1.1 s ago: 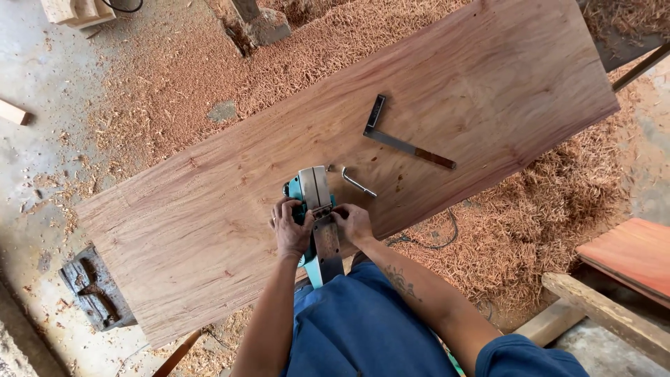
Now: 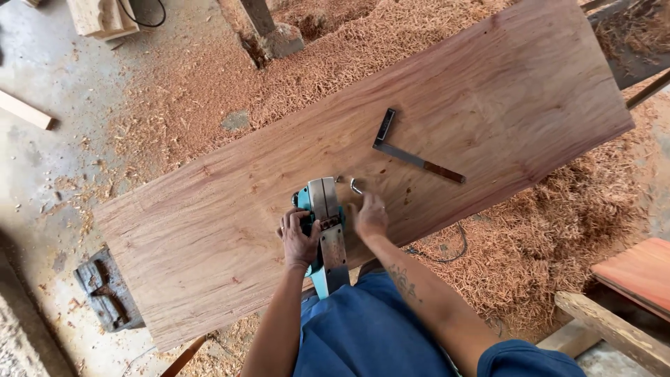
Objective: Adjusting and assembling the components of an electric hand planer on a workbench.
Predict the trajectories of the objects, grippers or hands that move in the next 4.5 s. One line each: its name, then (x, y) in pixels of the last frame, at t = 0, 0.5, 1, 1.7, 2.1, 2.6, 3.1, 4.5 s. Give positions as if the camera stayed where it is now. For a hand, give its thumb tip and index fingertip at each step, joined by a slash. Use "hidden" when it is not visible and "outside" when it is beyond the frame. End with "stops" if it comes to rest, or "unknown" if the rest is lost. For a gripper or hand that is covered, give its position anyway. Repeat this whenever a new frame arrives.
silver L-shaped socket wrench: (358, 188) (368, 213) (362, 222) (359, 225) (364, 218) (360, 204) (359, 200) (360, 221)
right hand: (350, 204)/(364, 196) (358, 215)/(361, 212) (354, 220)/(351, 216) (351, 214)/(346, 222) (360, 212)/(362, 216) (350, 201)/(355, 202) (351, 198)/(357, 199) (352, 217)/(351, 213)

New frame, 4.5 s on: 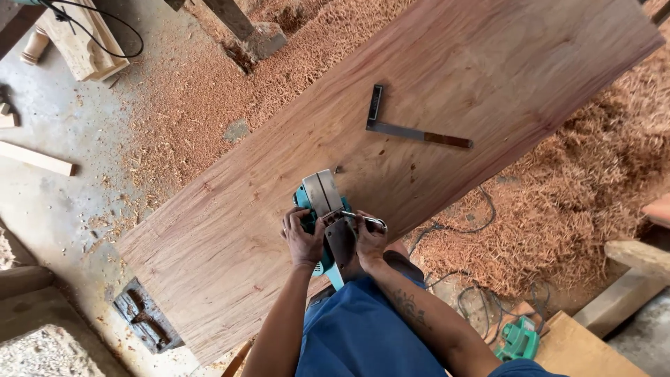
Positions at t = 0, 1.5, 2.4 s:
teal and silver electric hand planer: (332, 225) (330, 231) (325, 252)
silver L-shaped socket wrench: (365, 218) (348, 230) (360, 192)
left hand: (322, 221)/(307, 213) (312, 214)/(301, 209) (280, 236)/(265, 245)
right hand: (357, 216)/(356, 212) (335, 221)/(342, 226) (362, 207)/(372, 201)

